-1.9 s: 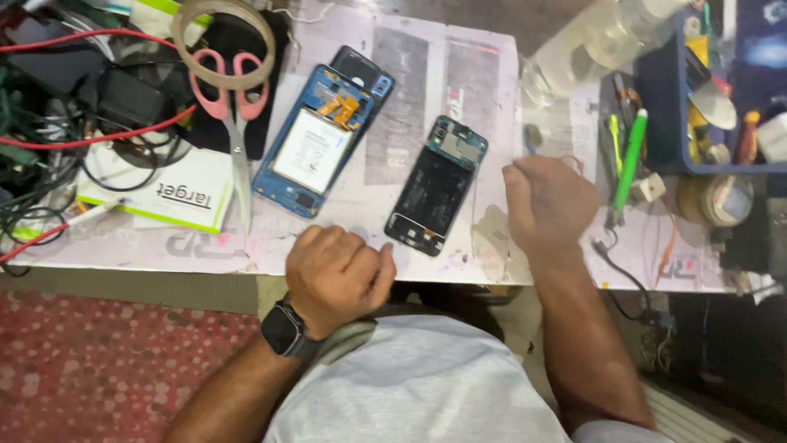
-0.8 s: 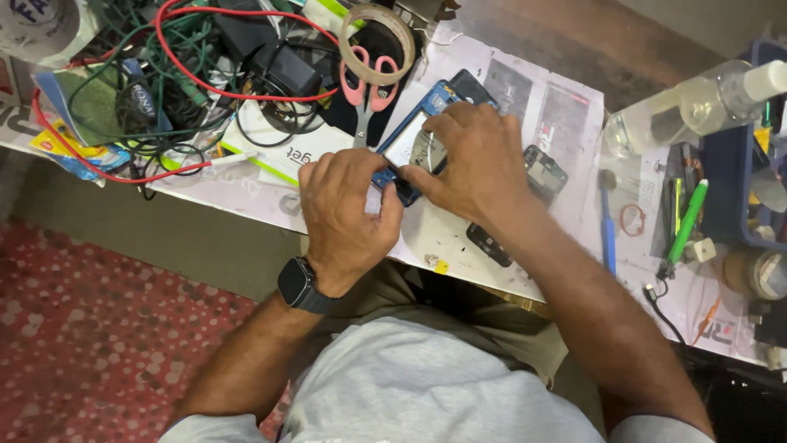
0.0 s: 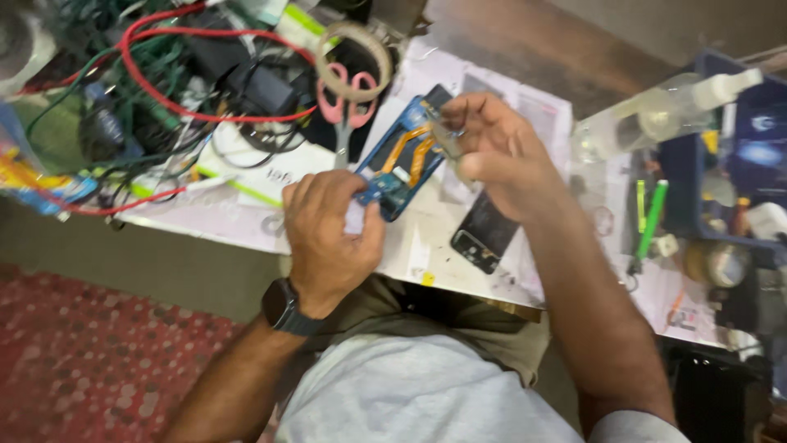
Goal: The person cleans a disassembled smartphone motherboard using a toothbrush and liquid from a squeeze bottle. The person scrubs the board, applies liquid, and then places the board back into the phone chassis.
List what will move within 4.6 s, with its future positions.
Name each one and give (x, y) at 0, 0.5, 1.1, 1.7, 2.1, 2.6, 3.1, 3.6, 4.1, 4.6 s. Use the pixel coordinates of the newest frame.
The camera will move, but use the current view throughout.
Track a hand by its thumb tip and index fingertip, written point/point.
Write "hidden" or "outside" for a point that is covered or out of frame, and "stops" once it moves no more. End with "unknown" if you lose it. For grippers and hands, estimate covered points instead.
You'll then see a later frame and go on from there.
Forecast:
white phone battery: (448, 143) (526, 167) (505, 192) (491, 193) (483, 198) (476, 203) (498, 192) (501, 199) (474, 211) (469, 216)
left hand: (372, 206)/(361, 186) (394, 203)/(388, 181) (483, 203)/(477, 201) (473, 193)/(469, 201) (465, 182)/(467, 197) (479, 202)/(479, 196) (481, 186)/(495, 194) (494, 223)/(491, 219) (462, 218)/(463, 210) (456, 211)/(458, 209)
right hand: (463, 167)/(444, 110) (569, 163)/(518, 155) (514, 203)/(519, 170) (504, 204)/(505, 183) (505, 214)/(494, 205) (490, 225)/(487, 217) (504, 231)/(507, 204) (516, 218)/(511, 212) (695, 223)/(707, 217) (782, 212)/(783, 207)

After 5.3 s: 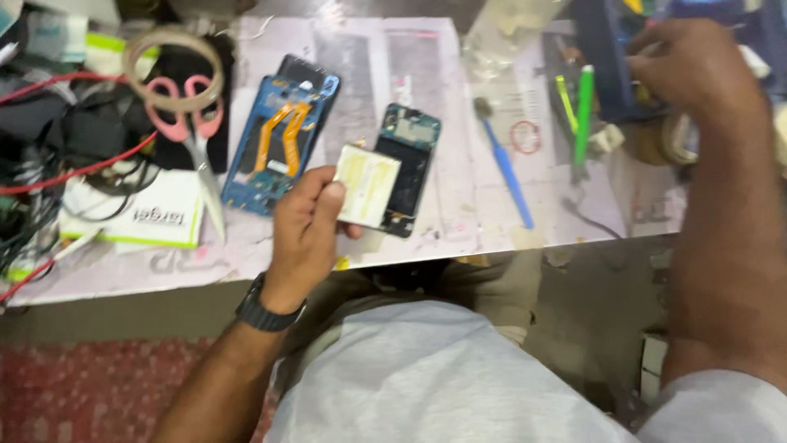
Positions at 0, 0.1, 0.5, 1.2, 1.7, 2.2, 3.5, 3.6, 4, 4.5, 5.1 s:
white phone battery: (365, 186) (360, 186) (378, 189) (378, 192) (384, 204) (398, 208) (403, 211) (404, 212) (405, 215) stops
left hand: (337, 187)/(356, 180) (333, 188)/(352, 181) (344, 197)/(364, 177) (343, 201)/(365, 175) (354, 205)/(362, 179) (371, 220)/(380, 187) (375, 224)/(385, 193) (376, 223)/(386, 193) (376, 225)/(389, 191) (377, 228)/(388, 193) (379, 227)/(378, 201)
right hand: (626, 70)/(639, 56) (619, 70)/(634, 59) (627, 79)/(639, 70) (497, 165)/(504, 135) (406, 212)/(403, 200) (420, 214)/(413, 201) (428, 214)/(419, 203) (428, 213)/(421, 203) (427, 218)/(420, 209) stops

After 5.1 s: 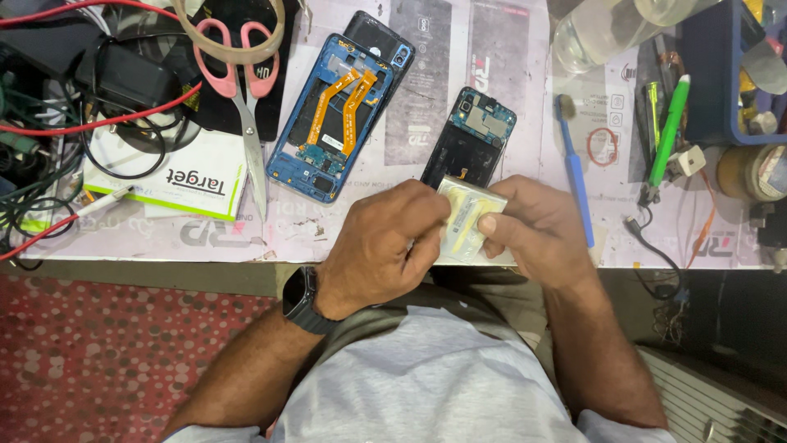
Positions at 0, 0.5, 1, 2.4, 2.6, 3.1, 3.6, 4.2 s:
white phone battery: (467, 219) (458, 214) (457, 211) (494, 218) (555, 151) (466, 169) stops
left hand: (437, 228)/(445, 202) (433, 215)/(443, 170) (432, 210)/(442, 174) (432, 205)/(436, 185) (429, 199)/(418, 165) (440, 239)/(436, 179) (438, 234)/(440, 195) (441, 235)/(443, 198)
right hand: (488, 220)/(478, 210) (499, 216)/(477, 203) (494, 210)/(468, 195) (500, 212)/(510, 193) (577, 157)/(582, 142) (480, 158)/(475, 133) (475, 159)/(471, 134) (490, 161)/(496, 124)

